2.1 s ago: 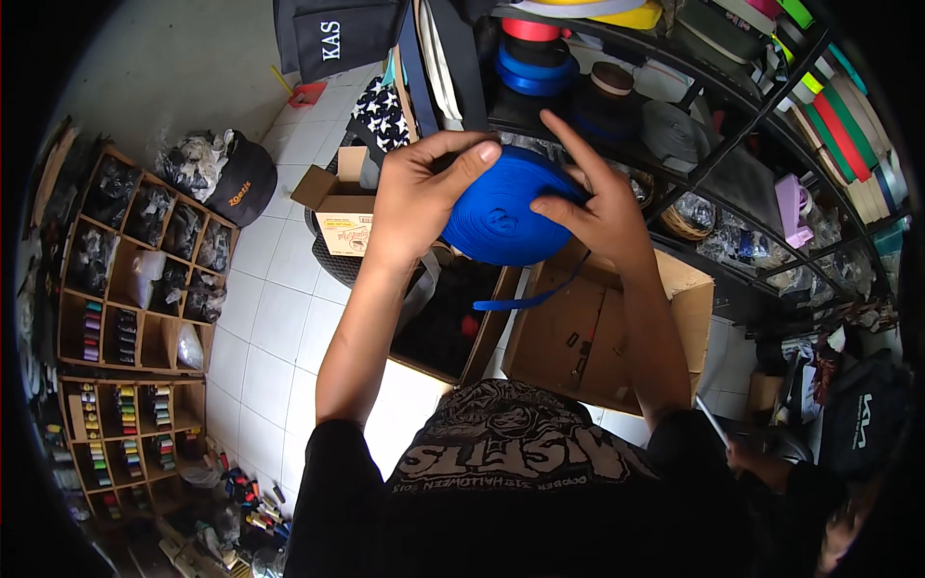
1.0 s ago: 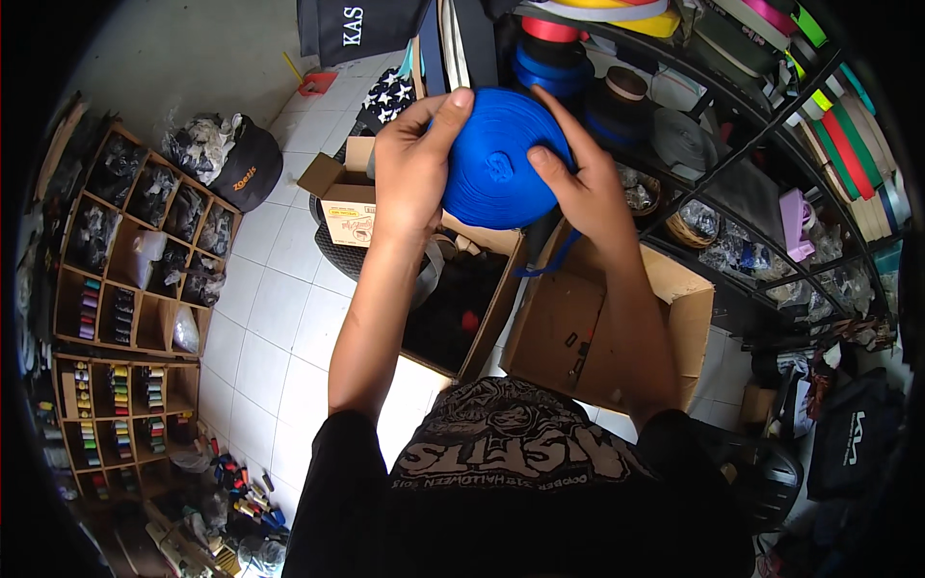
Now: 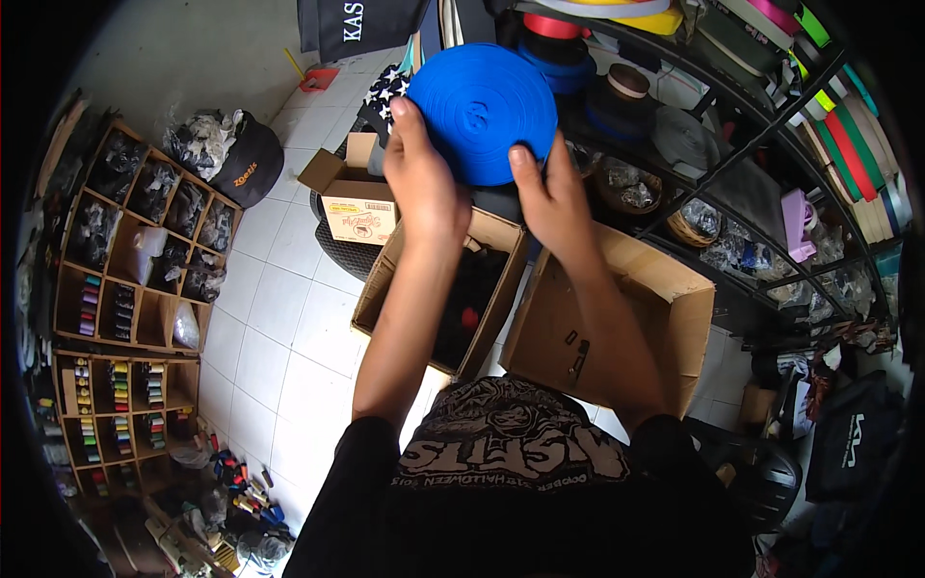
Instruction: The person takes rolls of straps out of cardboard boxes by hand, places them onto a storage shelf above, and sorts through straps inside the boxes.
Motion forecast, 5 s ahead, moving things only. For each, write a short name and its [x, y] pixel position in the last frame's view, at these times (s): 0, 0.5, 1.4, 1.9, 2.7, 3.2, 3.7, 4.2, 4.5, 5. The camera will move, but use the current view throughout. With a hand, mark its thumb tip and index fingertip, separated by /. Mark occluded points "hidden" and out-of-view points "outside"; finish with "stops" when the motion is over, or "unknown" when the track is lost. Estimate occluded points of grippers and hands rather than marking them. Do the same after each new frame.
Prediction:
bright blue strap roll: [480, 116] [517, 148] [616, 160] [673, 148] [686, 133] stops
left hand: [396, 103]/[439, 96] [458, 107]/[475, 111] [569, 137]/[585, 143] [636, 124]/[648, 130] [624, 177]/[630, 177] [426, 282]/[435, 277] [447, 341]/[445, 318] [418, 306]/[422, 305] [411, 315]/[412, 312] [437, 330]/[435, 328]
right hand: [504, 153]/[524, 116] [546, 144]/[553, 111] [595, 204]/[666, 156] [652, 176]/[713, 156] [664, 144]/[703, 147] [587, 213]/[602, 194] [505, 285]/[503, 270] [468, 306]/[468, 306] [458, 315]/[454, 314] [462, 319]/[461, 317]

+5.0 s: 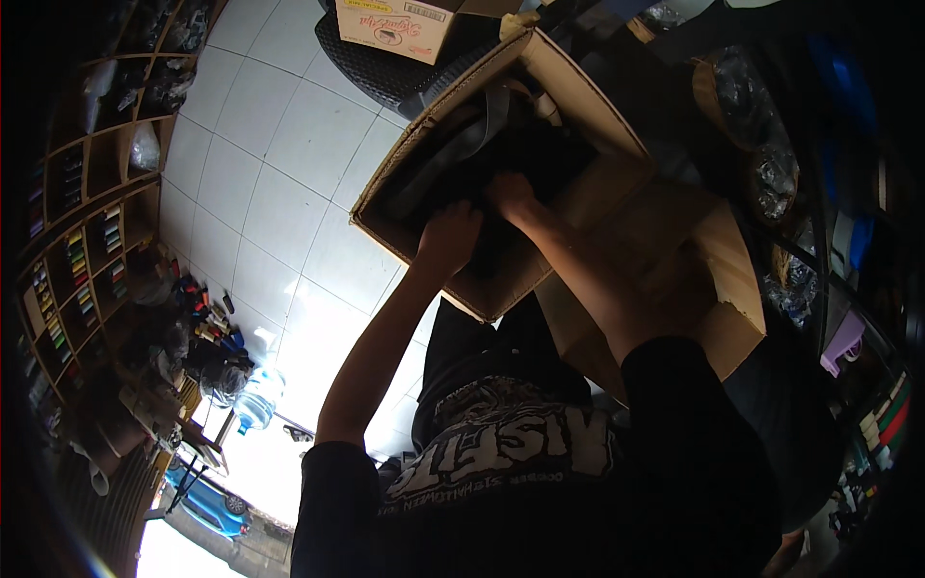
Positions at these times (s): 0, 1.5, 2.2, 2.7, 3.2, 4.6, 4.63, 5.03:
navy strap roll: hidden hidden hidden [780, 511] [818, 451] [885, 301] [886, 297] [897, 289]

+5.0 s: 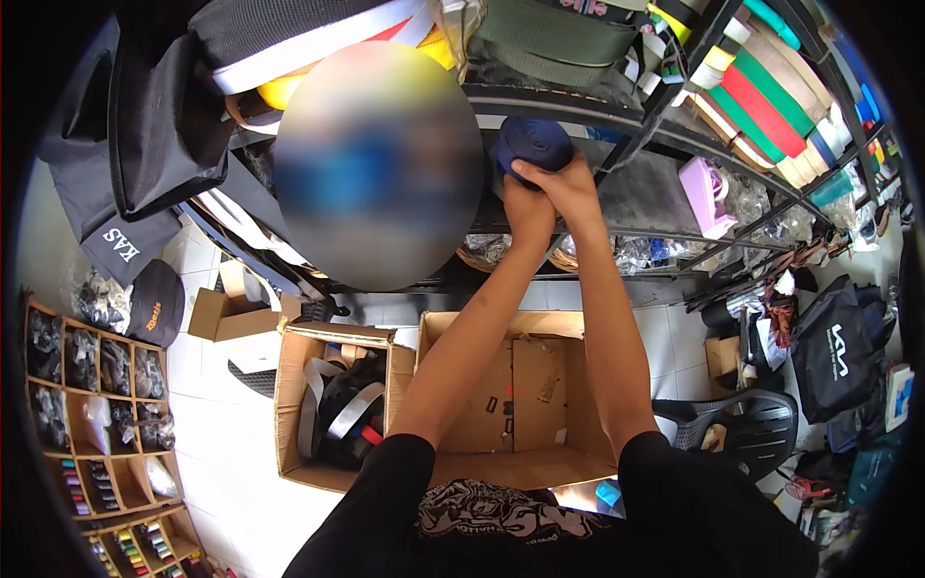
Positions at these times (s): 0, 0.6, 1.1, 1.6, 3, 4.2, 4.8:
gray strap roll: hidden hidden hidden hidden [317, 418] [73, 435] [142, 440]
loose red strap: [371, 435] [371, 435] [371, 435] [371, 435] hidden [325, 429] [266, 502]
left hand: [558, 169]/[537, 164] [552, 248]/[538, 226] [423, 348]/[424, 342] [332, 426]/[317, 420] [308, 430]/[298, 412] [68, 460]/[66, 433] [126, 462]/[122, 434]
right hand: [520, 165]/[544, 149] [526, 164]/[586, 159] [539, 191]/[591, 172] [424, 362]/[430, 342] [322, 421]/[317, 391] [324, 372]/[307, 346] [184, 322]/[167, 313]

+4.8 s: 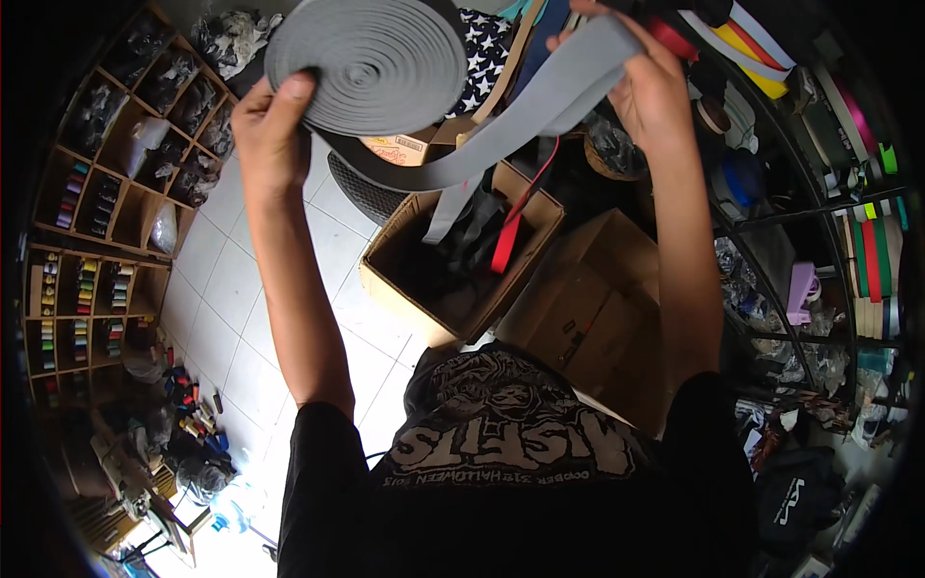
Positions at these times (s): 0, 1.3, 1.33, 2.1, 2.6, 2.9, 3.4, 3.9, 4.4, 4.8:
gray strap roll: [364, 69] outside outside outside outside outside hidden [518, 225] [763, 228] [740, 225]
loose red strap: [513, 231] [436, 282] stops
loose black strap: [470, 238] [558, 180] [564, 175] [513, 196] [504, 283] [504, 283] [504, 283] hidden hidden hidden
right hand: [603, 40]/[573, 19] [566, 125]/[539, 117] [588, 123]/[563, 113] [521, 181]/[524, 174] [430, 230]/[419, 210] [568, 230]/[563, 186] [822, 237]/[835, 219] [789, 488]/[793, 491] [720, 448]/[765, 396] [607, 306]/[609, 262]

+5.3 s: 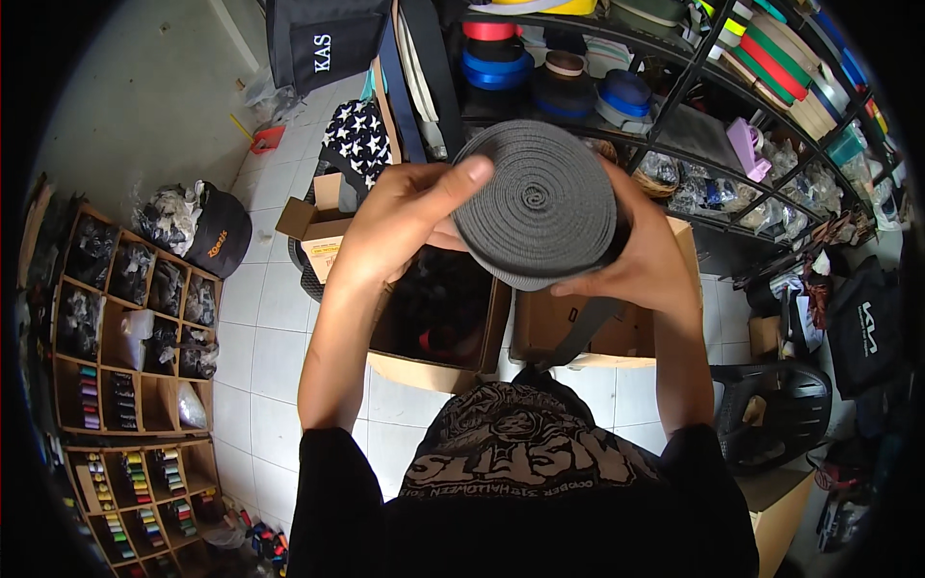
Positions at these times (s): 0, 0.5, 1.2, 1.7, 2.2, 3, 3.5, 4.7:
gray strap roll: [535, 199] [549, 263] [636, 169] [627, 237] [608, 228] [599, 109] [603, 168] [584, 119]
left hand: [477, 159]/[473, 179] [535, 297]/[557, 225] [583, 109]/[591, 112] [654, 202]/[636, 187] [629, 208]/[615, 174] [521, 77]/[546, 70] [562, 93]/[569, 110] [513, 98]/[530, 95]
right hand: [555, 283]/[582, 146] [573, 251]/[551, 265] [667, 201]/[695, 143] [671, 213]/[654, 167] [695, 217]/[667, 154] [639, 140]/[648, 102] [642, 143]/[638, 112] [604, 145]/[638, 108]

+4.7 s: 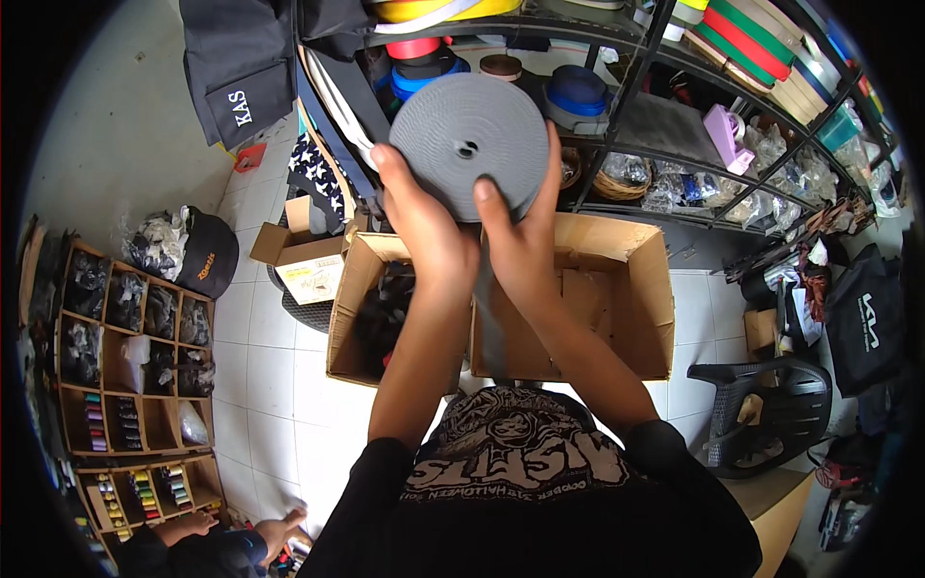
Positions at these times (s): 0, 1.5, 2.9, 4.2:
gray strap roll: [468, 147] [491, 145] [473, 114] [516, 158]
left hand: [377, 144]/[416, 126] [399, 133]/[438, 119] [387, 87]/[433, 82] [443, 124]/[485, 123]
right hand: [487, 178]/[543, 119] [522, 138]/[550, 100] [500, 133]/[535, 80] [542, 127]/[538, 98]

